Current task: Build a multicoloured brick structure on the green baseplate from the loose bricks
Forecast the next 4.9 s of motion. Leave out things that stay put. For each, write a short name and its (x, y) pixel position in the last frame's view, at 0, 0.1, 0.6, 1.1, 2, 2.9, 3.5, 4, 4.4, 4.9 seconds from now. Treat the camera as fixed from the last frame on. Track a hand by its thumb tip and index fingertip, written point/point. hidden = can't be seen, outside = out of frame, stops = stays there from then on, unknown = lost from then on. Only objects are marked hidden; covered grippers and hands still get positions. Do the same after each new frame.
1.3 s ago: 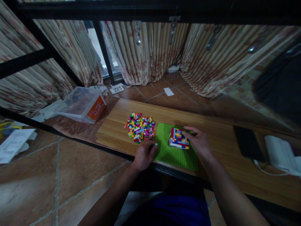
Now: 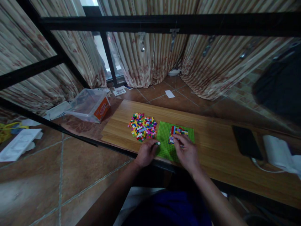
small white brick: (159, 143) (158, 144) (158, 143) (183, 134) (180, 132) hidden hidden hidden hidden hidden
small dark brick: hidden hidden hidden hidden hidden (158, 144) (157, 143) (157, 143) (156, 143) (181, 135)
right hand: (175, 140)/(171, 137) (165, 144)/(161, 141) (159, 144)/(155, 145) (185, 135)/(182, 134) (180, 130)/(181, 134) (182, 130)/(181, 129) (183, 130)/(182, 129) (160, 145)/(157, 143) (158, 144)/(155, 143) (182, 137)/(180, 135)

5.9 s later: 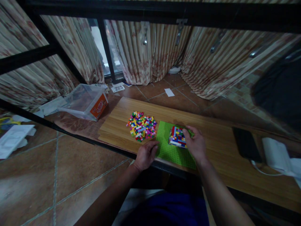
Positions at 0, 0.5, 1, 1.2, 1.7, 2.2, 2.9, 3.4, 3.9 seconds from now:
left hand: (157, 147)/(160, 144) (157, 147)/(160, 144) (157, 147)/(160, 144) (157, 147)/(160, 144) (157, 147)/(160, 144) (173, 142)/(172, 129) (177, 140)/(173, 129) (178, 142)/(171, 128) (180, 143)/(173, 127)
right hand: (185, 130)/(185, 127) (179, 130)/(180, 129) (189, 128)/(182, 129) (184, 130)/(181, 129) (184, 132)/(181, 129) (184, 132)/(181, 128) (186, 132)/(183, 135) (189, 132)/(184, 128) (181, 137)/(181, 129)

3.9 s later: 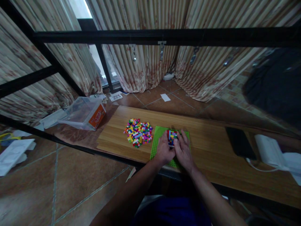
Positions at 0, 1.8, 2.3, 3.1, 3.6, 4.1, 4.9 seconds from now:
right hand: (175, 140)/(176, 132) (180, 165)/(183, 156) (180, 165)/(183, 156) (179, 166)/(182, 156) (162, 163)/(160, 155) (133, 122)/(130, 121) (140, 133)/(140, 133)

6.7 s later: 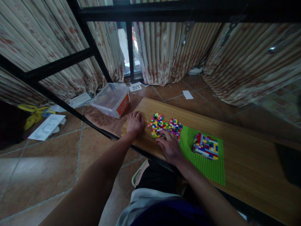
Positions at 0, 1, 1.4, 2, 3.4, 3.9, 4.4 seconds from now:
small red brick: hidden (173, 139) (172, 145) (175, 148) stops
small white brick: hidden (174, 144) (173, 151) (177, 155) (215, 138) (213, 137) (212, 136)
left hand: (142, 118)/(142, 114) (153, 132)/(153, 130) (175, 148)/(173, 150) (179, 151)/(176, 155) stops
right hand: (158, 142)/(155, 141) (176, 143)/(175, 138) (176, 148)/(173, 146) (178, 154)/(175, 155) (217, 137)/(212, 137) (214, 137)/(209, 138) (213, 137)/(208, 139)

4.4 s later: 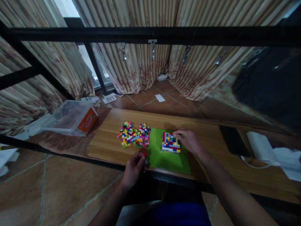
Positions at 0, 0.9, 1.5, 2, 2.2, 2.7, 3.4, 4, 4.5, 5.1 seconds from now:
small red brick: (145, 154) (144, 155) (145, 158) (145, 157) (146, 157) (147, 157) (178, 133) (175, 134) (174, 135) hidden
left hand: (147, 157)/(145, 160) (146, 157)/(146, 159) (150, 161)/(147, 161) stops
right hand: (174, 134)/(172, 137) (155, 160)/(152, 159) (146, 157)/(145, 156) (145, 157)/(145, 156) (146, 158)/(145, 157) (149, 158)/(146, 157) (180, 134)/(176, 133) (176, 135)/(173, 135) (175, 135)/(174, 135) (161, 155)/(158, 152)

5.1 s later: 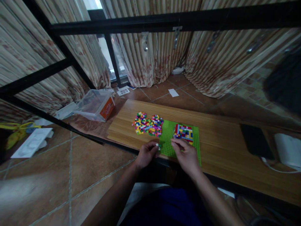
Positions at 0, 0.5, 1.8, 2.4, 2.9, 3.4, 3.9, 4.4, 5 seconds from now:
small white brick: (157, 144) (157, 145) (188, 130) (188, 130) hidden hidden hidden hidden hidden
small white brick: (159, 149) (159, 148) (158, 144) (158, 144) (158, 144) (158, 145) (158, 145) (157, 144) (191, 130)
right hand: (173, 143)/(170, 140) (161, 145)/(158, 145) (189, 128)/(188, 130) (190, 129)/(189, 131) (187, 124)/(188, 124) (186, 124)/(184, 127) (183, 137)/(179, 135) (159, 147)/(156, 144) (192, 132)/(192, 129)

